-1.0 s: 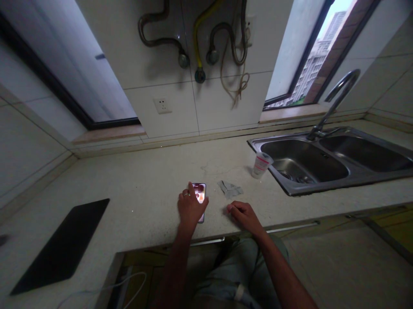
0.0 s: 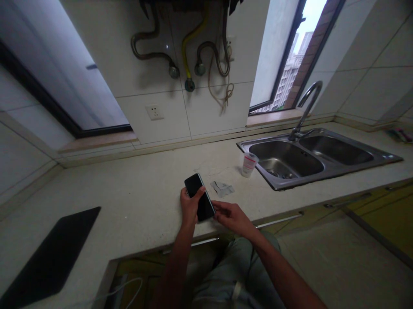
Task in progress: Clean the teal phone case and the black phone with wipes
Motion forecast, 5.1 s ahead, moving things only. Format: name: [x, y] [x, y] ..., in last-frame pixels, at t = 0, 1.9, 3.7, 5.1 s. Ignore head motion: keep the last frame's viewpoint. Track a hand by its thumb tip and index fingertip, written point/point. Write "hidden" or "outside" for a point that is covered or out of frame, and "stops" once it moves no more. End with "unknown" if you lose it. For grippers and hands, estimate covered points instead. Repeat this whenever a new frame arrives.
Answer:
black phone: [200, 197] [200, 201] [203, 195] [190, 196]
teal phone case: [203, 197] [204, 201] [209, 193] [241, 186]
left hand: [203, 187]/[194, 187] [199, 187]/[198, 190] [217, 205]/[196, 185] [198, 197]/[188, 184]
right hand: [214, 217]/[207, 205] [210, 220]/[204, 211] [216, 213]/[211, 210] [246, 191]/[245, 187]

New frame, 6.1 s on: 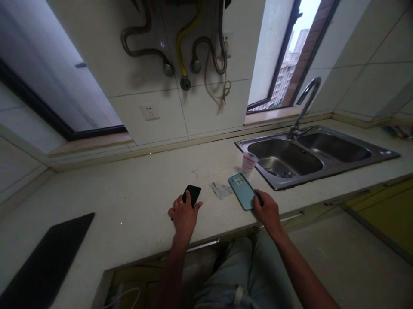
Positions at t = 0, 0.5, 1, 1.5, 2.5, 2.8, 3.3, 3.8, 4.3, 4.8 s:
clear bottle with pink label: [248, 164] [248, 164] [248, 164] [250, 162] [231, 195] [228, 196] [226, 197] [232, 192] [252, 181] [256, 180]
left hand: [198, 202]/[187, 192] [197, 201]/[187, 192] [216, 195]/[207, 182] [229, 175]/[223, 169] unknown
right hand: [256, 197]/[253, 191] [254, 198]/[251, 192] [245, 170]/[248, 164] [248, 163]/[250, 161] [236, 193]/[233, 190] [229, 197]/[229, 194] [227, 198]/[228, 195] [243, 189]/[242, 185] [264, 177]/[260, 177] [268, 176]/[262, 175]

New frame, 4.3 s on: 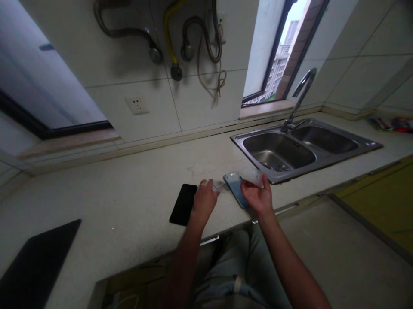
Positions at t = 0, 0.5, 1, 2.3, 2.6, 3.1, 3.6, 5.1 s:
clear bottle with pink label: [250, 177] [254, 175] [256, 178] [255, 186] [257, 185] [237, 179] [235, 183] [245, 179]
left hand: [216, 191]/[212, 182] [221, 183]/[215, 185] [219, 183]/[218, 178] [221, 179]/[220, 177] [209, 171]/[211, 173] [215, 176]/[222, 173] [215, 175]/[219, 172] [217, 176]/[221, 177]
right hand: [262, 173]/[258, 173] [266, 171]/[260, 171] [264, 176]/[262, 173] [259, 184]/[262, 180] [261, 182]/[263, 179] [231, 181]/[235, 172] [226, 185]/[229, 173] [251, 173]/[249, 174]

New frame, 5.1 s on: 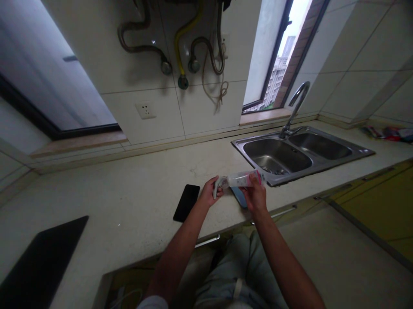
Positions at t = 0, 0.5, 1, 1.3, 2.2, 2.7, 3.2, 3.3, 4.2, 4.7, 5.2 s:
teal phone case: [239, 194] [239, 194] [239, 194] [239, 194] [239, 194] [239, 194] [226, 191] [228, 188] [229, 188] [224, 182] [225, 184]
crumpled white wipe: [219, 186] [220, 188] [221, 189] [222, 185] [224, 189] [241, 187] [248, 184] [246, 182] [232, 176] [222, 187] [231, 197]
clear bottle with pink label: [245, 179] [245, 178] [244, 177] [257, 160] [252, 165] stops
left hand: [219, 177]/[222, 179] [219, 179]/[224, 178] [221, 181]/[221, 179] [219, 178]/[222, 176] [225, 179]/[228, 178] [227, 179]/[224, 176] [225, 179]/[223, 180] [223, 175]/[222, 175] [220, 168]/[232, 170] [212, 167]/[224, 167] [213, 168]/[227, 169]
right hand: [251, 174]/[249, 175] [240, 176]/[242, 173] [238, 175]/[241, 176] [249, 161]/[255, 162] [226, 187]/[226, 184] [245, 178]/[242, 181] [253, 174]/[251, 177] [251, 174]/[249, 178] [236, 175]/[230, 170] [225, 202]/[215, 192] [231, 213]/[228, 199]

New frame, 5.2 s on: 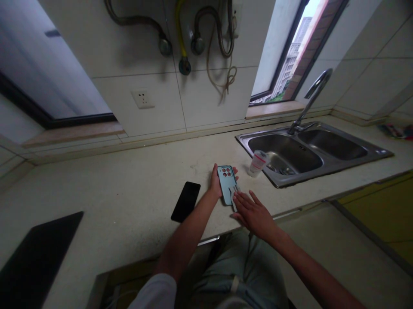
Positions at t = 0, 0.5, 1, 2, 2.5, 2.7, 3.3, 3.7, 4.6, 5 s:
crumpled white wipe: [233, 197] [231, 175] [225, 174] [237, 200] [232, 186] [229, 172] [226, 193] hidden hidden hidden
left hand: [216, 165]/[230, 167] [220, 165]/[229, 169] [219, 165]/[230, 169] [215, 165]/[229, 165] [219, 165]/[231, 169] [222, 165]/[230, 171] [218, 166]/[229, 168] [218, 166]/[230, 170] [216, 163]/[228, 166] [226, 170]/[232, 167]
right hand: [233, 214]/[230, 200] [223, 188]/[227, 173] [213, 186]/[218, 171] [243, 203]/[233, 198] [237, 183]/[234, 183] [232, 170]/[230, 171] [229, 191]/[224, 192] [242, 193]/[237, 193] [228, 206]/[229, 198] [242, 194]/[240, 190]

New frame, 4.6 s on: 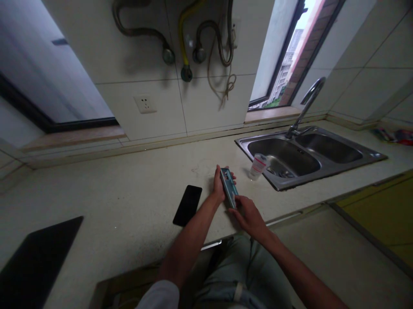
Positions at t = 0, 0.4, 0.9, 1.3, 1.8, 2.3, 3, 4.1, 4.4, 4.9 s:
teal phone case: [229, 188] [230, 181] [228, 191] [226, 193] [227, 191] [230, 194] [229, 191] [227, 192] [230, 192] [242, 192]
crumpled white wipe: hidden hidden [239, 182] hidden hidden hidden hidden [243, 200] [252, 201] hidden
left hand: [217, 166]/[228, 169] [227, 173]/[233, 170] [220, 173]/[231, 172] [216, 172]/[230, 171] [214, 174]/[230, 174] [220, 174]/[232, 173] [216, 173]/[232, 175] [217, 174]/[233, 176] [220, 173]/[234, 176] unknown
right hand: [230, 209]/[231, 200] [244, 197]/[241, 193] [243, 177]/[240, 173] [223, 183]/[212, 173] [239, 216]/[224, 205] [231, 181]/[221, 173] [240, 221]/[229, 214] [250, 207]/[241, 200] [252, 198]/[246, 193] [249, 199]/[246, 204]

